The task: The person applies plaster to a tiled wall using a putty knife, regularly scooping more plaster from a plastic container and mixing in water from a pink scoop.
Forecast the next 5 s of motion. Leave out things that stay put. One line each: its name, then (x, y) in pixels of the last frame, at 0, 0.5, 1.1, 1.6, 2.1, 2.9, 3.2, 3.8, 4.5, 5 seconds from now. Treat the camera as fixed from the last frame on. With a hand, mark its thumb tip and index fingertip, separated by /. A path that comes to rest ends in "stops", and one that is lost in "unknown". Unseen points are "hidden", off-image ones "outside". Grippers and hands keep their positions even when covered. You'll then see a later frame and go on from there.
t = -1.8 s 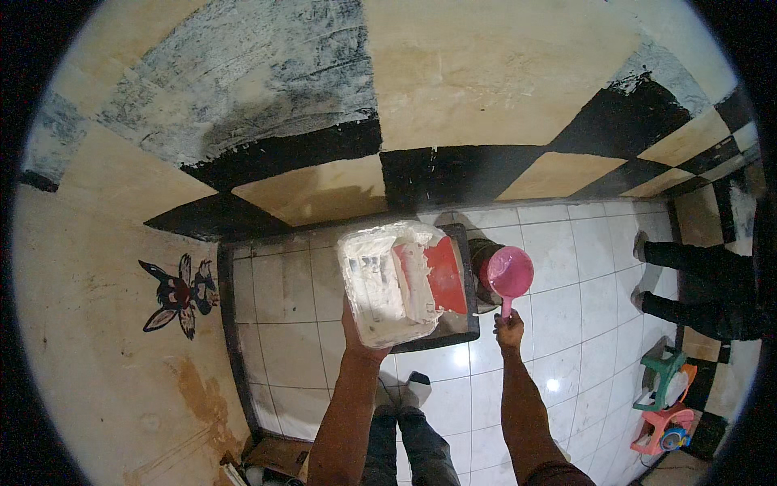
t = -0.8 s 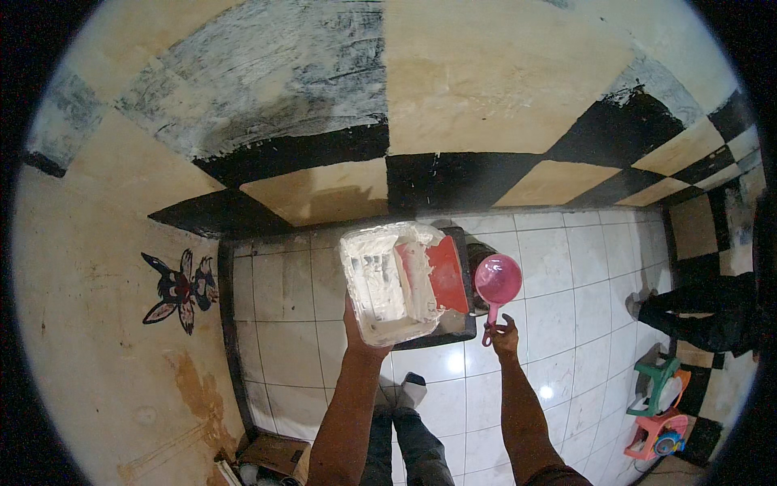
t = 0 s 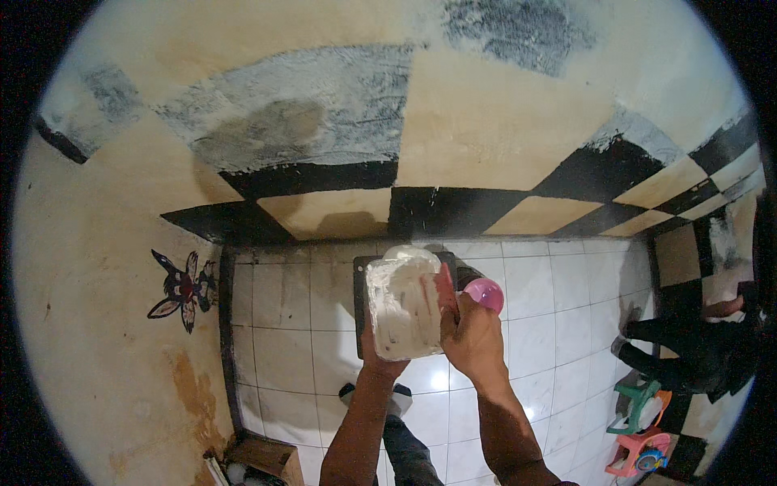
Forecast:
white plastic plaster container: (404, 305) (378, 306) (242, 333) (216, 316) (175, 344) (115, 339) (86, 281) (70, 193) (85, 191) (93, 182)
red putty knife: (439, 293) (388, 291) (237, 326) (178, 323) (113, 371) (58, 358) (51, 295) (60, 175) (58, 166) (61, 165)
left hand: (374, 309)/(397, 292) (331, 304)/(369, 282) (203, 329)/(236, 296) (176, 312)/(206, 286) (140, 335)/(166, 312) (95, 335)/(109, 308) (74, 292)/(78, 251) (53, 213)/(76, 160) (68, 197)/(92, 161) (77, 190)/(99, 167)
right hand: (443, 310)/(449, 307) (404, 317)/(395, 286) (255, 356)/(274, 361) (190, 373)/(201, 356) (131, 417)/(142, 414) (64, 387)/(81, 394) (53, 318)/(55, 284) (59, 185)/(69, 133) (51, 185)/(64, 174) (55, 178)/(67, 181)

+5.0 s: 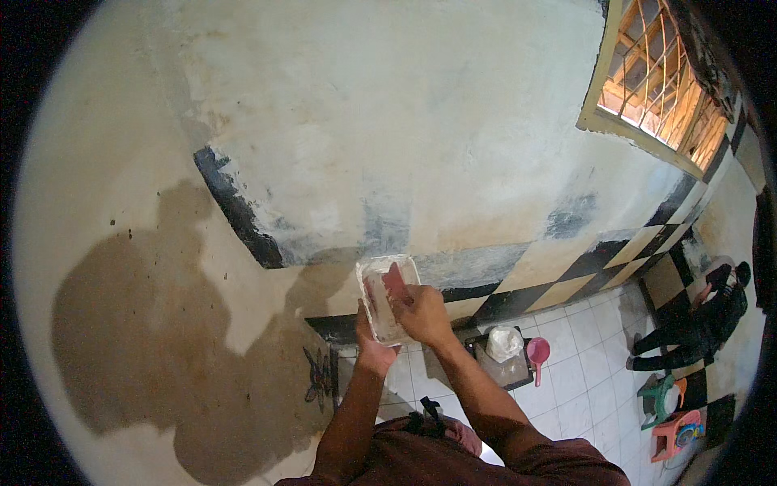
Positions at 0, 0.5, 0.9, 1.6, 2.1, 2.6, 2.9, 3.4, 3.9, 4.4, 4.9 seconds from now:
white plastic plaster container: (390, 299) (394, 301) (395, 301) (399, 306) (395, 305) (402, 315) (404, 320) (404, 320) (406, 314) (401, 320) (399, 316)
red putty knife: (393, 287) (396, 284) (399, 282) (396, 290) (419, 287) (416, 290) (406, 301) (420, 293) (419, 297) (401, 303) (417, 291)
left hand: (361, 301)/(386, 289) (363, 301)/(387, 288) (366, 303)/(388, 288) (366, 308)/(387, 300) (359, 309)/(385, 294) (373, 320)/(400, 309) (375, 321)/(405, 309) (372, 320)/(400, 308) (371, 316)/(399, 303) (372, 321)/(401, 311) (367, 316)/(395, 303)
right hand: (397, 295)/(407, 299) (399, 295)/(406, 296) (405, 291)/(406, 277) (403, 300)/(416, 294) (417, 293)/(425, 299) (418, 299)/(418, 288) (415, 306)/(415, 294) (424, 300)/(426, 305) (421, 300)/(420, 293) (409, 308)/(418, 304) (414, 301)/(418, 297)

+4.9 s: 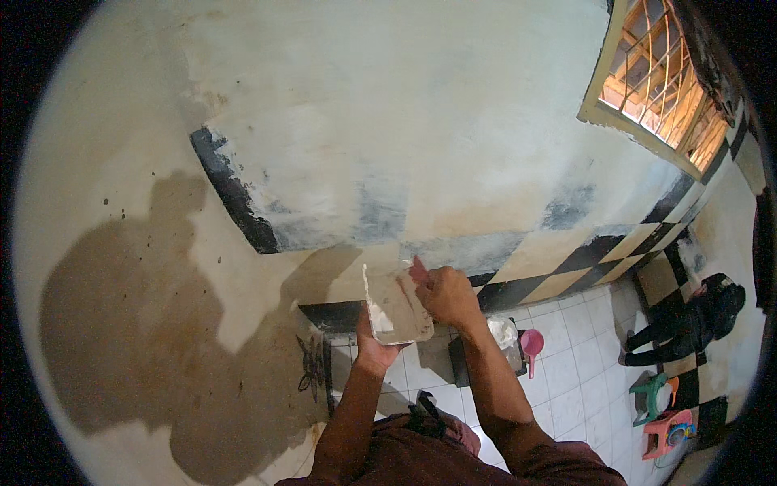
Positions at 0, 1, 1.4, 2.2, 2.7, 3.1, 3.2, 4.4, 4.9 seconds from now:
white plastic plaster container: (397, 303) (396, 297) (400, 296) (398, 295) (395, 296) (395, 300) (398, 296) (396, 298) (381, 323)
red putty knife: (416, 277) (406, 274) (404, 278) (413, 267) (395, 276) (411, 270) (414, 275) (438, 289) (399, 305)
left hand: (365, 301)/(393, 290) (363, 299)/(391, 289) (365, 298)/(394, 289) (364, 296)/(392, 287) (362, 296)/(391, 284) (361, 298)/(391, 287) (363, 298)/(394, 288) (368, 303)/(390, 290) (354, 318)/(377, 309)
right hand: (413, 287)/(417, 283) (407, 291)/(410, 273) (404, 282)/(412, 281) (411, 280)/(416, 274) (399, 286)/(409, 287) (410, 280)/(418, 280) (412, 288)/(417, 284) (449, 293)/(444, 290) (394, 321)/(402, 317)

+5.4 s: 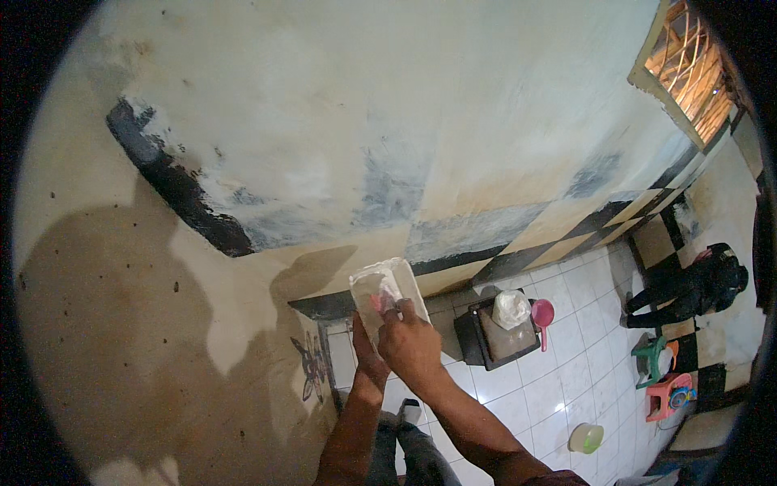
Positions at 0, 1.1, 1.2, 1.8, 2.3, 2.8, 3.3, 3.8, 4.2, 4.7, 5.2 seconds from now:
white plastic plaster container: (390, 304) (395, 310) (395, 311) (393, 312) (392, 313) (387, 315) (390, 315) (395, 318) (386, 320) (358, 314) (347, 337)
red putty knife: (384, 301) (438, 291) (438, 292) (428, 271) (413, 312) (435, 294) (421, 318) (389, 323) (402, 317) (413, 301) (419, 282)
left hand: (358, 314)/(379, 298) (369, 313)/(383, 299) (367, 314)/(382, 300) (366, 314)/(381, 301) (362, 317)/(380, 302) (362, 320)/(374, 304) (363, 319)/(377, 304) (367, 323)/(388, 310) (363, 325)/(378, 309) (336, 327)/(348, 307) (335, 346)/(340, 325)
right hand: (385, 332)/(390, 322) (449, 286)/(446, 292) (450, 286)/(448, 293) (441, 275)/(435, 273) (426, 322)/(425, 317) (441, 304)/(438, 302) (424, 319)/(421, 314) (393, 329)/(400, 326) (407, 324)/(410, 320) (428, 305)/(421, 300) (427, 290)/(425, 282)

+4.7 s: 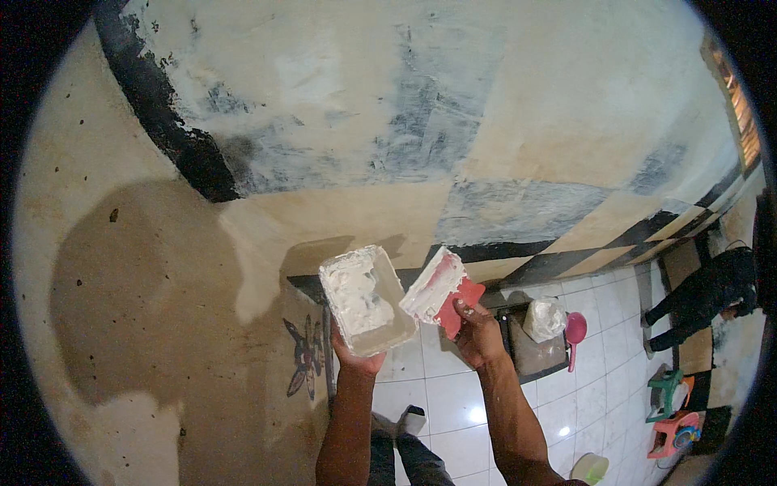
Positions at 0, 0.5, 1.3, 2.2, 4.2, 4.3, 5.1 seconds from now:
white plastic plaster container: (368, 300) (349, 327) hidden (368, 374) (381, 373) stops
red putty knife: (442, 292) (451, 270) (467, 265) (482, 236) (480, 234) (479, 224) (472, 217)
left hand: (337, 313)/(356, 290) (331, 337)/(343, 311) unknown
right hand: (461, 299)/(452, 292) (460, 281)/(458, 271) (472, 272)/(469, 262) (487, 250)/(482, 240) (489, 228)/(487, 229) (490, 216)/(488, 218) (479, 211)/(478, 212)

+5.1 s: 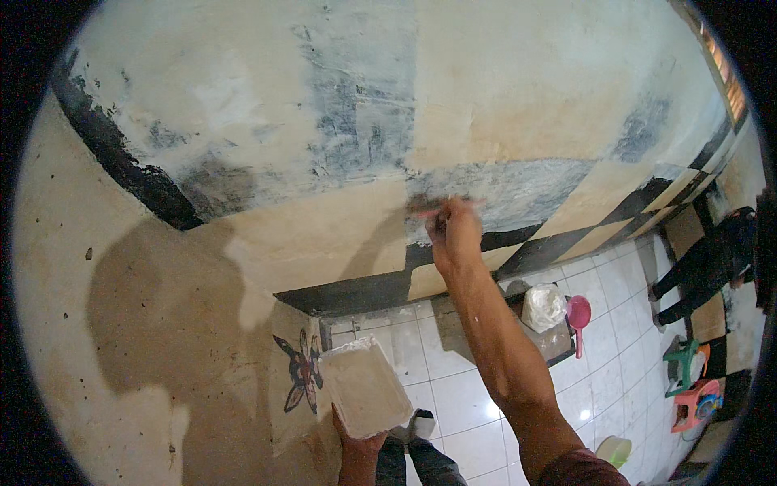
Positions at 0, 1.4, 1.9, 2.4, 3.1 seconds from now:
red putty knife: (442, 210) (486, 243) (490, 230) (490, 159) (535, 173)
right hand: (450, 203)/(449, 205) (485, 237)/(484, 239) (498, 233)/(497, 228) (500, 174)/(497, 169) (545, 176)/(539, 172)

